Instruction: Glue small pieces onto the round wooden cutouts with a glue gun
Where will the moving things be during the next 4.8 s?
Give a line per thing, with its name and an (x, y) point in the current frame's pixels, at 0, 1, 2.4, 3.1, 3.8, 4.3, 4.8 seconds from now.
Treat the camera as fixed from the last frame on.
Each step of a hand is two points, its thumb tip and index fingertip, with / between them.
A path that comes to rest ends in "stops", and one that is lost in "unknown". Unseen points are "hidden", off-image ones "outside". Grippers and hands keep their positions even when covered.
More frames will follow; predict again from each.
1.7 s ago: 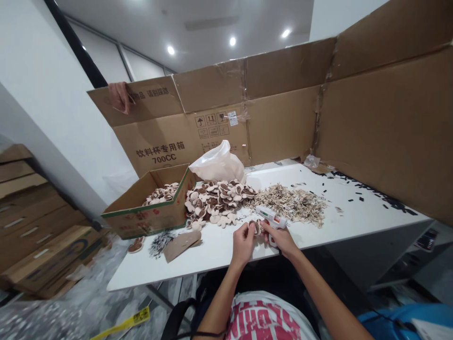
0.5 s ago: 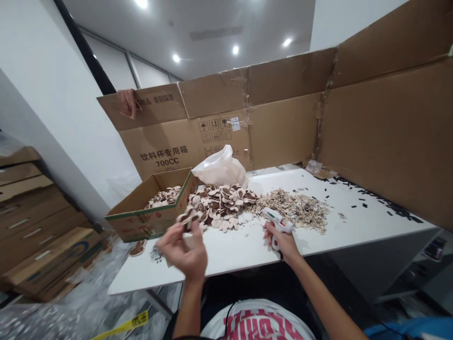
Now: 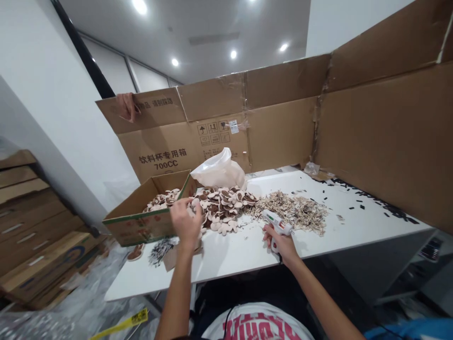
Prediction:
white glue gun: (277, 225) (278, 223) (287, 223) stops
round wooden cutout: hidden (253, 230) (260, 241) stops
left hand: (198, 203)/(193, 200) (252, 234)/(256, 232) (258, 233)/(256, 236) (256, 209)/(257, 210) (259, 224)/(259, 226) (259, 227)/(262, 229) (264, 229)/(264, 232)
right hand: (265, 224)/(265, 231) (266, 225)/(265, 230) (274, 220)/(271, 225) (273, 220)/(270, 225) (268, 222)/(268, 225) stops

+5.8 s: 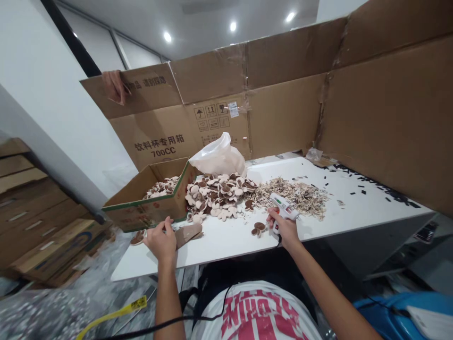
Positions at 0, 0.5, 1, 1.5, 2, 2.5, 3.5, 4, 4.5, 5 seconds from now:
white glue gun: (285, 207) (284, 207) (283, 207) (282, 208) (274, 210) (270, 216) (265, 219) (265, 218) (265, 219) (281, 208)
round wooden cutout: (258, 229) (258, 229) (257, 227) (238, 214) (235, 217) (235, 211) (240, 213) (239, 212) stops
left hand: (170, 220)/(170, 221) (211, 215)/(210, 221) (258, 230)/(256, 228) (241, 216)/(238, 214) (239, 217)/(237, 214) stops
right hand: (268, 208)/(271, 212) (268, 208)/(270, 212) (267, 208)/(269, 212) (266, 209)/(269, 215) (264, 214)/(264, 225) (261, 222)/(262, 233) (261, 228)/(263, 239) (262, 227)/(263, 239) (261, 227)/(263, 238) (271, 213)/(267, 217)

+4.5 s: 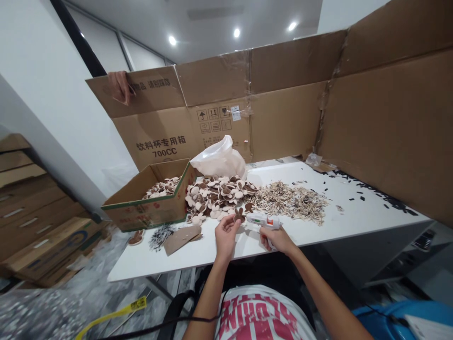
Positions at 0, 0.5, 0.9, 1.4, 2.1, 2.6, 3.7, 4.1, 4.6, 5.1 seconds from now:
white glue gun: (265, 222) (281, 212) (284, 209) (287, 208) (287, 209) (286, 209) (281, 212) stops
round wooden cutout: (239, 215) (237, 213) (260, 215) (268, 214) (267, 214) (265, 215) (261, 215) stops
small pale wooden strip: hidden hidden hidden hidden (247, 216) (254, 218) (254, 216) (254, 216) (257, 219) (257, 219)
left hand: (241, 221)/(236, 216) (238, 219)/(234, 215) (261, 219)/(258, 214) (261, 215)/(264, 214) (256, 215)/(257, 214) (256, 214)/(252, 213) (257, 216)/(252, 215) (255, 217)/(251, 213) (262, 220)/(257, 218) (260, 218)/(257, 217)
right hand: (261, 231)/(262, 242) (271, 216)/(267, 220) (269, 211)/(268, 214) (271, 210)/(272, 213) (270, 210)/(272, 214) (269, 211)/(270, 214) (263, 216)/(266, 217) stops

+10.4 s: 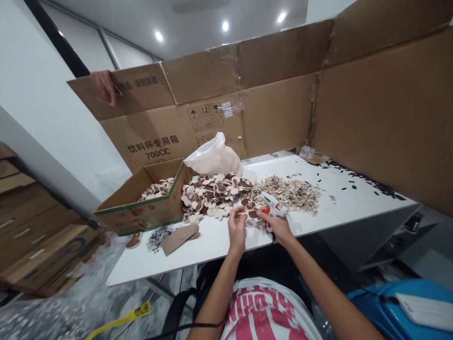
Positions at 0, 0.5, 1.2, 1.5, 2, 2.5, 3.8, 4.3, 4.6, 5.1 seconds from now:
left hand: (245, 214)/(245, 209) (242, 212)/(248, 217) (249, 215)/(251, 219) (248, 216)/(252, 223) (251, 215)/(252, 216) (256, 219)/(254, 220) (247, 213)/(246, 223) (252, 213)/(248, 222) (251, 212)/(249, 218) (247, 210)/(248, 218)

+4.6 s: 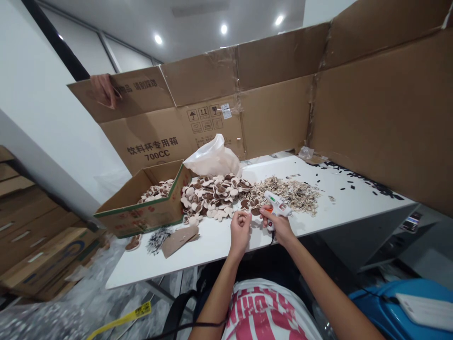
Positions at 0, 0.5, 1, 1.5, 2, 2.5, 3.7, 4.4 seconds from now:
white glue gun: (277, 205) (274, 206) (268, 213) (265, 215) (264, 215) (265, 215) (265, 215) (274, 207)
round wooden cutout: (256, 212) (246, 210) (239, 209) (238, 209) (238, 209) (238, 209) (235, 209) (256, 218)
left hand: (251, 213)/(249, 219) (247, 211)/(248, 219) (240, 211)/(241, 217) (238, 211)/(239, 216) (238, 211)/(239, 216) (237, 211)/(239, 217) (236, 211)/(238, 218) (255, 218)/(253, 225)
right hand: (261, 210)/(263, 209) (261, 209)/(261, 213) (257, 217)/(258, 229) (257, 222)/(260, 234) (257, 222)/(261, 233) (258, 222)/(261, 233) (257, 221)/(260, 232) (261, 210)/(262, 215)

